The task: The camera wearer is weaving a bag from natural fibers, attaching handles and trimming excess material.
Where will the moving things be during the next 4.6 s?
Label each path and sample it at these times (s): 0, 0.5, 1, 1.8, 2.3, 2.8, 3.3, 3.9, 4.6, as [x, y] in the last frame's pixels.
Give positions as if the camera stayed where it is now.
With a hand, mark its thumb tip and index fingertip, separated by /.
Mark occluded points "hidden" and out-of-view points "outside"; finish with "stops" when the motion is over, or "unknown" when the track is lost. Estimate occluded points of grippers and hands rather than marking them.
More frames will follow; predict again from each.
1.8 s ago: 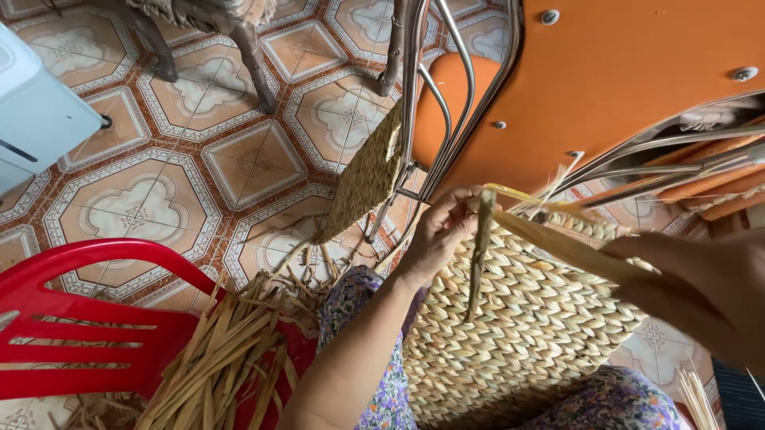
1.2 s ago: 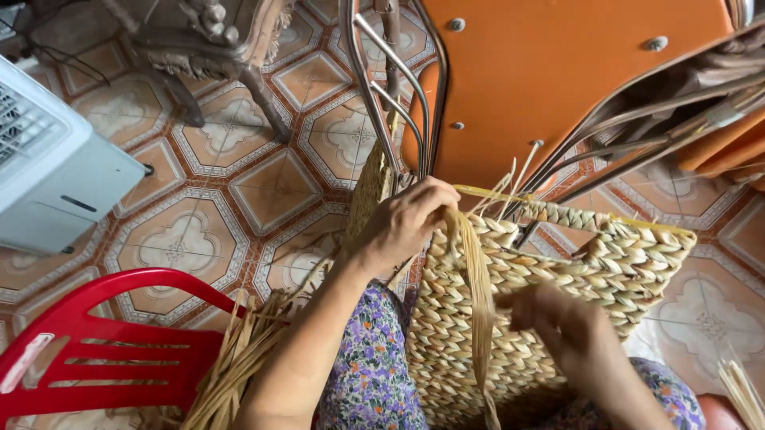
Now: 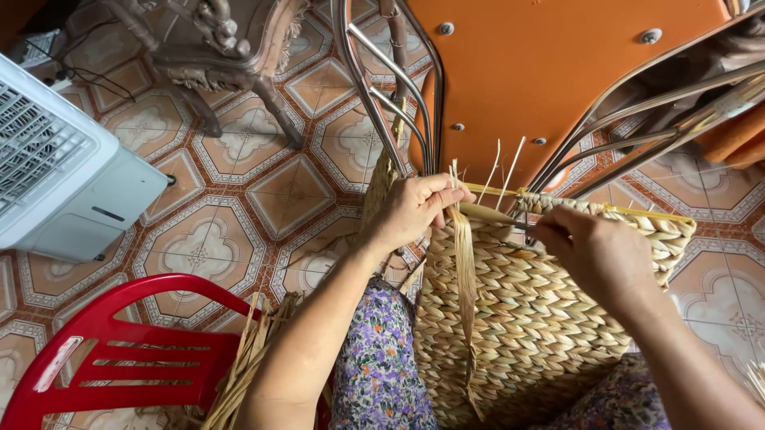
wide dried fiber strand: [466, 287] [451, 286] [565, 266] [641, 195] [591, 226] [540, 215] [568, 231] [656, 212] [668, 250]
left hand: [463, 195]/[469, 197] [457, 183]/[456, 184] [473, 197]/[468, 193] [480, 203]/[492, 200] [484, 190]/[487, 195] [485, 189]/[487, 198] [473, 189]/[479, 198] [476, 198]/[473, 191] [487, 194]/[487, 198]
right hand: [531, 235]/[545, 231] [468, 261]/[465, 262] [538, 199]/[516, 183] [556, 242]/[557, 197] [622, 271]/[610, 239] [568, 254]/[567, 215] [623, 268]/[585, 240] [539, 232]/[542, 225] [507, 213]/[505, 207]

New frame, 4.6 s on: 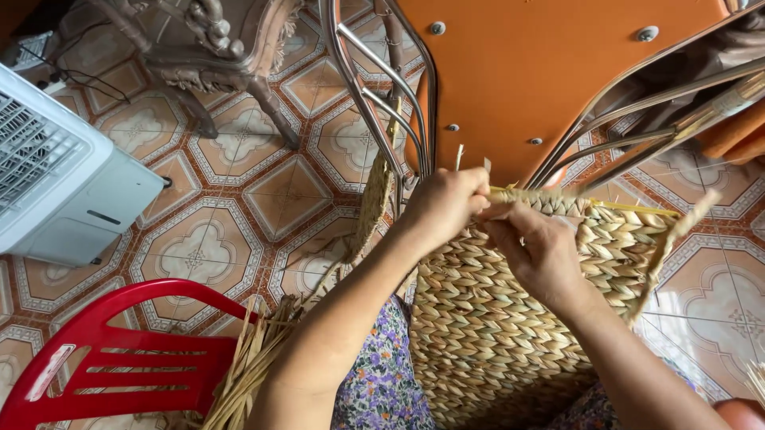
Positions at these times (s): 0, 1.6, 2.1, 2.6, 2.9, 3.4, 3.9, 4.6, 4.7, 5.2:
woven fiber bag panel: [524, 311] [505, 297] [495, 288] [512, 292] [526, 278] [556, 239] [555, 262] [553, 290] [556, 289] [552, 283]
wide dried fiber strand: [663, 251] [614, 276] [559, 244] [542, 229] [535, 206] [529, 227] [484, 223] [530, 201] [480, 218] [517, 220]
left hand: [482, 196]/[482, 199] [493, 224]/[487, 215] [490, 239]/[477, 227] [487, 234]/[478, 219] [487, 222]/[479, 210] [493, 219]/[480, 212] [489, 228]/[477, 220] [462, 204]/[463, 192] [468, 208]/[469, 201] [483, 218]/[495, 193]
right hand: [500, 215]/[498, 209] [661, 214]/[670, 186] [485, 200]/[484, 186] [509, 226]/[497, 194] [632, 162]/[610, 168] [497, 200]/[479, 197] [513, 189]/[498, 194] [552, 212]/[541, 211] [555, 219]/[541, 218] [568, 220]/[530, 224]

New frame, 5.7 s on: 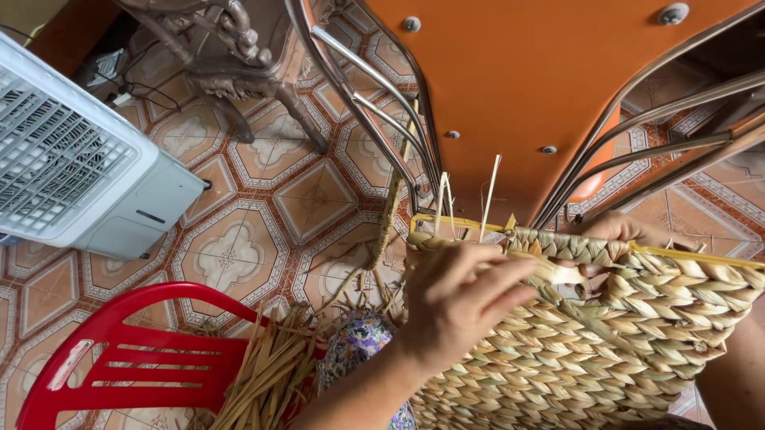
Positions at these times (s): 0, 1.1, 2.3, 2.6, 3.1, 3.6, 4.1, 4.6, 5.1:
woven fiber bag panel: [562, 340] [528, 339] [508, 351] [513, 349] [513, 350] [520, 351] [539, 352] [527, 352] [515, 359]
wide dried fiber strand: [552, 275] [370, 219] [557, 351] [539, 337] [528, 334] [521, 334] [636, 358] [439, 288] [390, 304]
left hand: [521, 278]/[521, 261] [399, 202]/[433, 212] [493, 252]/[483, 234] [477, 232]/[460, 232] [477, 234]/[460, 227] [497, 222]/[505, 213] [514, 276]/[509, 260] [463, 244]/[467, 220] [462, 261]/[447, 217]

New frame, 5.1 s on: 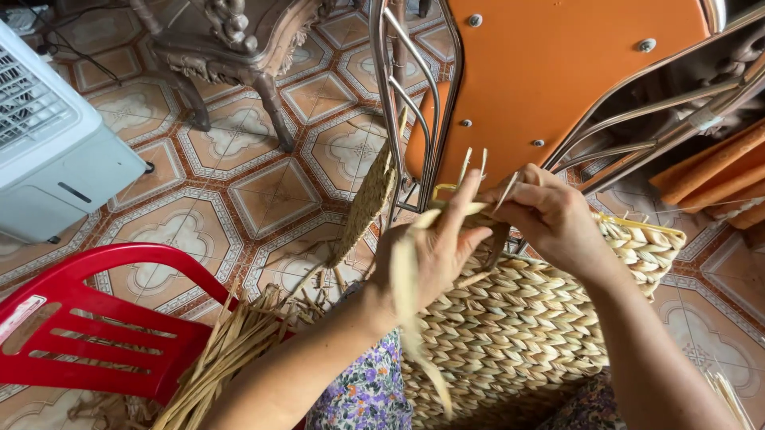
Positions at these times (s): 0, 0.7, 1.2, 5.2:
wide dried fiber strand: [406, 275] [377, 205] [467, 192] hidden
left hand: [484, 231]/[473, 193] [486, 235]/[475, 228] [461, 196]/[473, 186] [204, 297]/[210, 296]
right hand: [499, 208]/[508, 207] [521, 191]/[518, 181] [489, 207]/[495, 198] unknown

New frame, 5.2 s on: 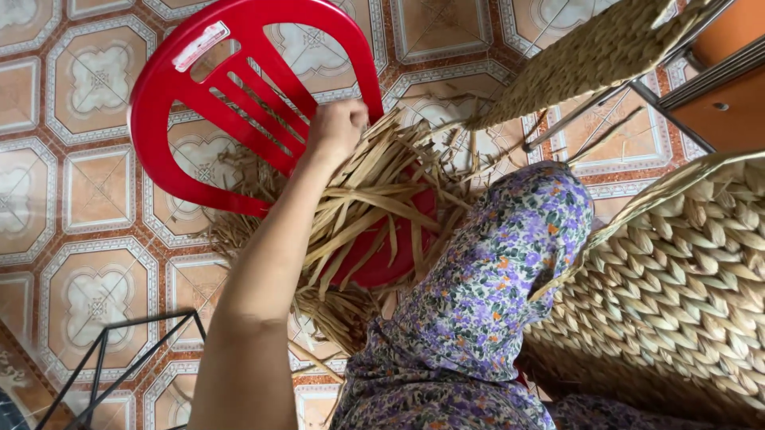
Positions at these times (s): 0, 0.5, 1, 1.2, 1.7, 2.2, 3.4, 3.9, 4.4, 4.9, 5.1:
wide dried fiber strand: hidden hidden [676, 216] [584, 293] [666, 237] [652, 263] [736, 149] [707, 81] [688, 70] [748, 201] [744, 205]
long dried fiber strand: [365, 149] [387, 85] outside outside outside outside outside outside [704, 28] outside outside
left hand: [364, 121]/[368, 124] [382, 105]/[383, 108] outside outside outside outside outside outside outside outside outside

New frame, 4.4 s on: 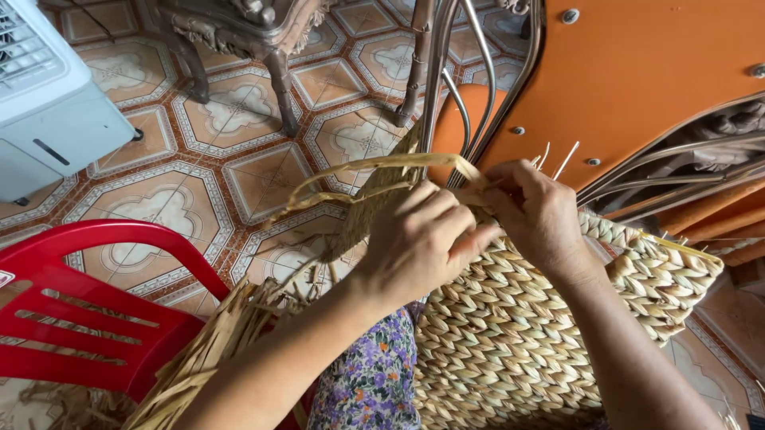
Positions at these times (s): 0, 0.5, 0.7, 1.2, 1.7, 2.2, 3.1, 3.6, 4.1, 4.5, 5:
woven fiber bag panel: [532, 320] [532, 325] [535, 324] [542, 330] [544, 324] [537, 326] [542, 333] [554, 343] [538, 327] [534, 330] [529, 321]
wide dried fiber strand: [365, 195] [457, 246] [458, 248] [462, 251] [448, 245] [439, 234] [448, 247] [448, 258] [446, 248] [447, 239] [369, 204]
long dried fiber strand: [377, 162] [451, 160] [444, 163] [447, 185] [420, 185] [520, 320] [439, 197] [390, 149] [348, 114] [376, 179] [368, 153]
left hand: [489, 219]/[462, 207] [467, 195]/[475, 195] [472, 201]/[484, 201] [470, 199]/[485, 201] [467, 192]/[486, 192] [445, 187]/[454, 190] [374, 177]/[386, 185] [320, 101]/[336, 106] [249, 58]/[288, 60] [467, 330]/[433, 273] [448, 186]/[455, 187]
right hand: [489, 189]/[495, 176] [493, 208]/[489, 190] [512, 231]/[491, 198] [531, 233]/[516, 212] [658, 277]/[656, 268] [670, 284]/[674, 277] [652, 282]/[645, 279] [565, 249]/[551, 242] [451, 180]/[451, 169] [440, 171]/[449, 163] [450, 151]/[466, 136]

